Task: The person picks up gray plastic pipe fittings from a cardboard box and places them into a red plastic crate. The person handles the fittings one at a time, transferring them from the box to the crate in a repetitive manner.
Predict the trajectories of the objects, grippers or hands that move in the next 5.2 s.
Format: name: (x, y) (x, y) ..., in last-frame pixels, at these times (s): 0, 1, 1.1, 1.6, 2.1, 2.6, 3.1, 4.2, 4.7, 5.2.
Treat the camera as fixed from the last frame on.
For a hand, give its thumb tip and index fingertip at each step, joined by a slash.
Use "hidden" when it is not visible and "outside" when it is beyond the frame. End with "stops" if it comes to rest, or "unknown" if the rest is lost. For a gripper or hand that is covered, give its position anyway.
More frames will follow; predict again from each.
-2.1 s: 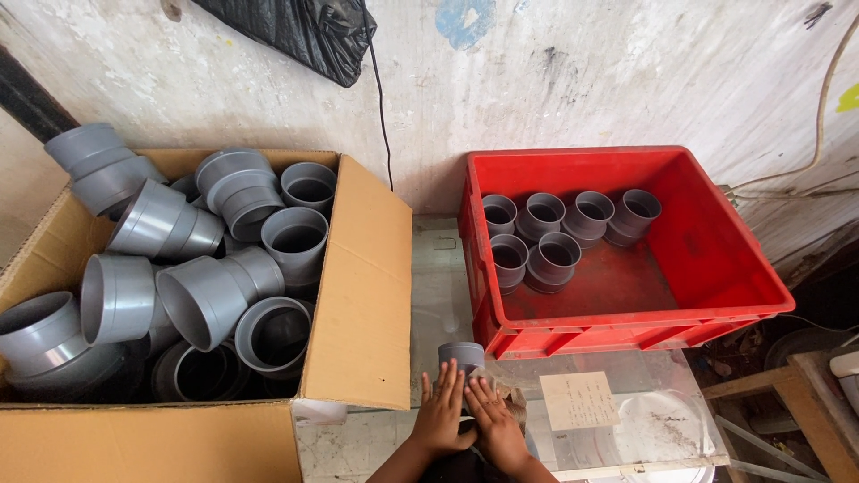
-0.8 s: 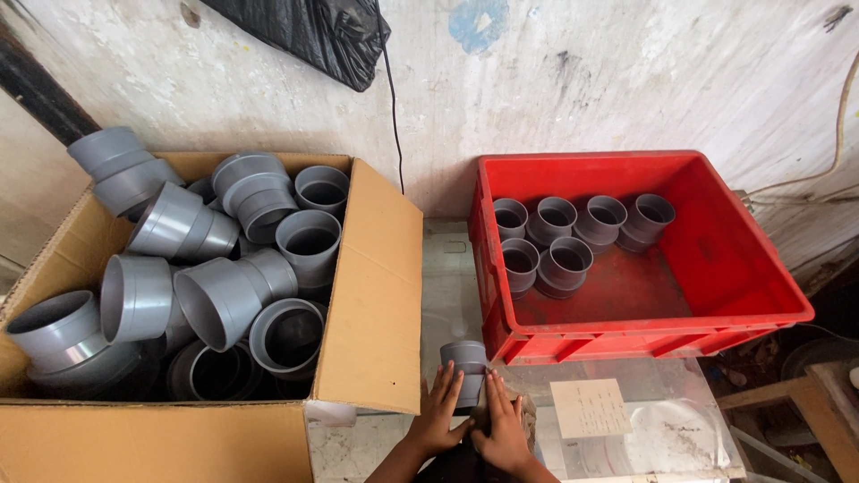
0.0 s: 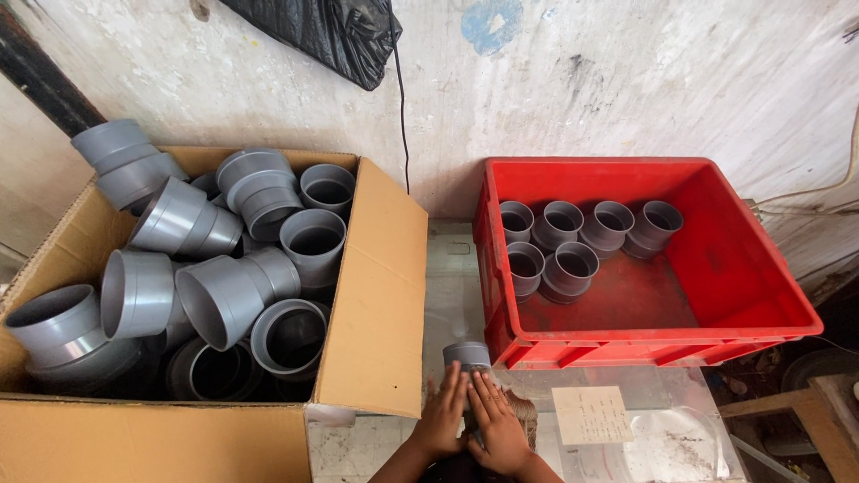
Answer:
left hand: (476, 432)/(466, 373) (478, 426)/(473, 372) (478, 423)/(474, 371) (479, 425)/(467, 372) (478, 423)/(470, 369) (479, 433)/(452, 373) (482, 420)/(466, 367) (471, 422)/(451, 372) (486, 427)/(468, 367) (479, 405)/(467, 367)
right hand: (470, 442)/(466, 385) (471, 421)/(472, 384) (476, 414)/(481, 377) (463, 426)/(466, 385) (464, 420)/(468, 381) (461, 423)/(469, 382) (465, 417)/(473, 378) (466, 420)/(467, 381) (481, 418)/(475, 385) (489, 417)/(489, 381)

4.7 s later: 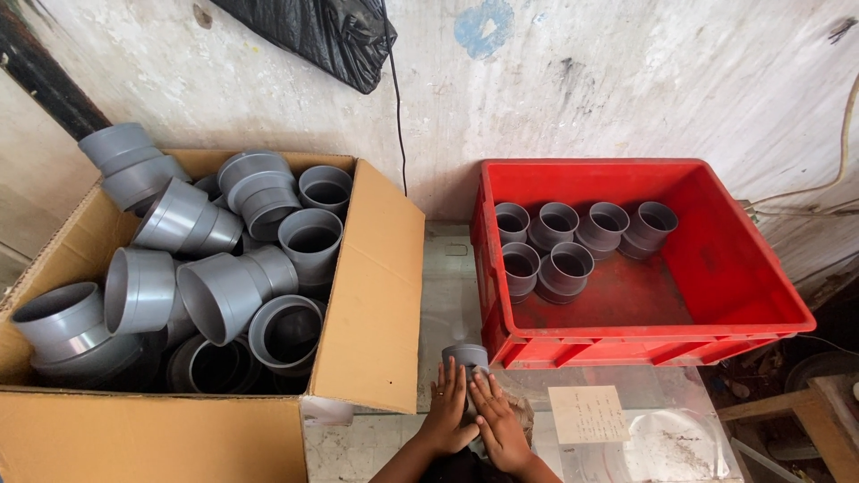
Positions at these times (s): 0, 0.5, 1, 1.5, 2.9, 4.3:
gray plastic pipe fitting: (466, 370) (468, 373) (467, 371) (464, 389) (598, 331) (602, 284)
dirty brown rag: (521, 413) (521, 413) (524, 417) (498, 433) hidden hidden
left hand: (481, 425)/(463, 365) (474, 404)/(462, 366) (476, 392)/(470, 360) (470, 412)/(457, 363) (635, 369)/(596, 297) (614, 286)/(612, 248)
right hand: (475, 415)/(469, 383) (483, 415)/(482, 379) (477, 419)/(479, 384) (519, 434)/(501, 396) (633, 359)/(647, 322) (611, 285)/(610, 251)

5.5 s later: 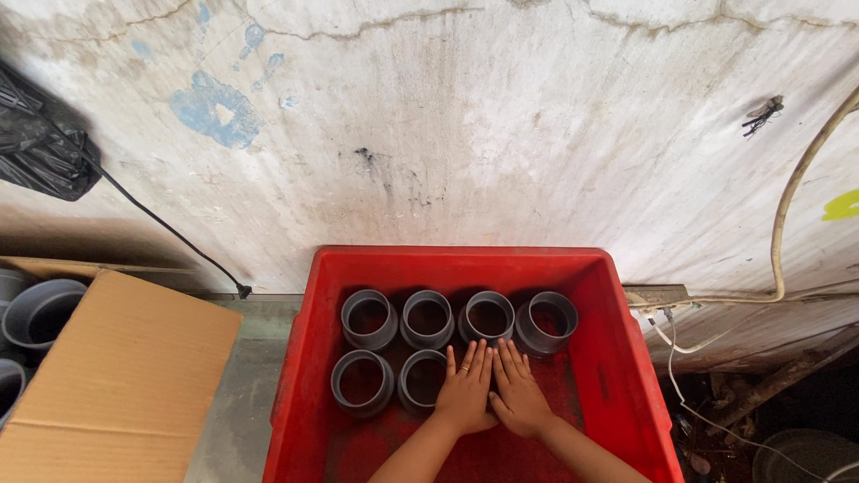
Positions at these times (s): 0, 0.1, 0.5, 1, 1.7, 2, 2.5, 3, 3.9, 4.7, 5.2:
left hand: (497, 408)/(490, 349) (503, 408)/(490, 347) (503, 403)/(492, 348) (502, 403)/(492, 345) (508, 414)/(489, 346) (507, 427)/(486, 347) (406, 427)/(413, 355) outside/(132, 409) outside outside outside
right hand: (488, 391)/(492, 348) (487, 394)/(494, 348) (482, 393)/(491, 346) (477, 390)/(492, 344) (474, 394)/(489, 343) (504, 398)/(510, 347) (426, 413)/(429, 352) (154, 472)/(142, 400) outside outside outside

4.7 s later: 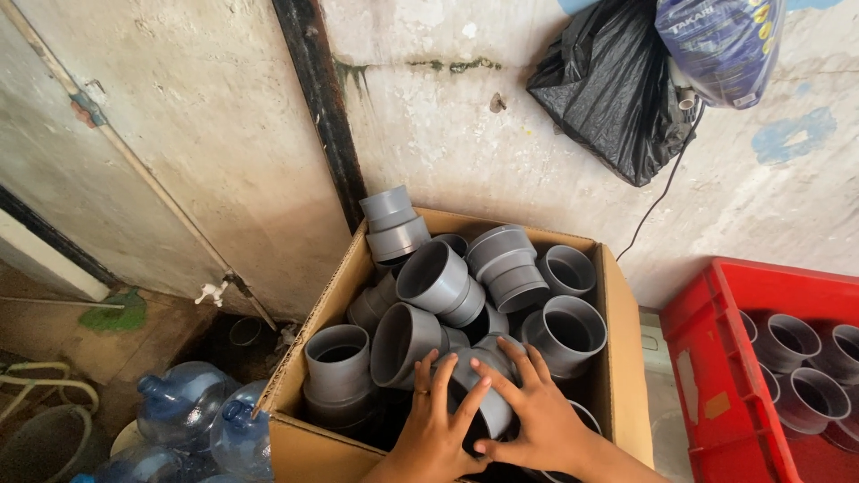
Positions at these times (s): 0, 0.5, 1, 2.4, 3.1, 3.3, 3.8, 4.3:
gray plastic pipe fitting: (483, 385) (561, 410) outside outside outside stops
left hand: (495, 448)/(487, 382) outside/(553, 433) outside outside outside outside outside outside
right hand: (474, 448)/(473, 361) outside/(557, 415) outside outside outside outside outside outside

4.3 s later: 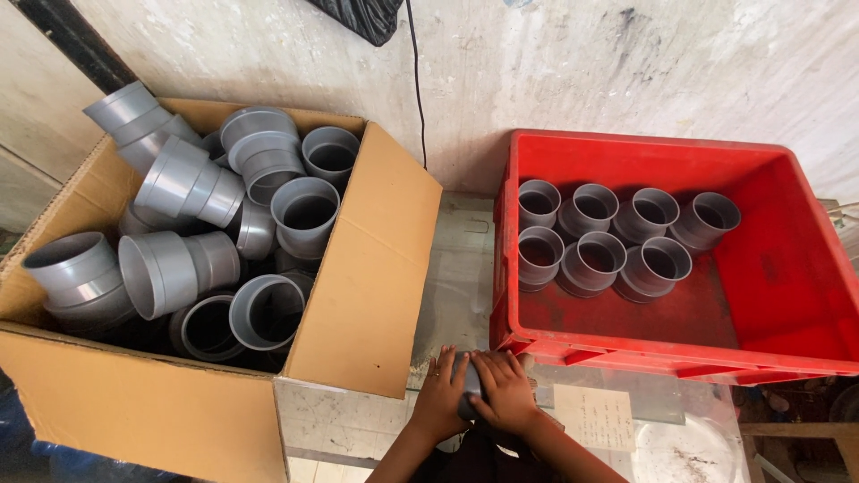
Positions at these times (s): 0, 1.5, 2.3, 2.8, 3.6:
dirty brown rag: (532, 411) (541, 417) (517, 401) (515, 400) (523, 421)
left hand: (474, 408)/(467, 355) (482, 423)/(468, 358) (479, 432)/(460, 372) (469, 429)/(461, 369) (456, 411)/(466, 375)
right hand: (467, 396)/(471, 354) (475, 418)/(486, 370) (487, 437)/(489, 392) (485, 439)/(485, 391) (469, 402)/(478, 359)

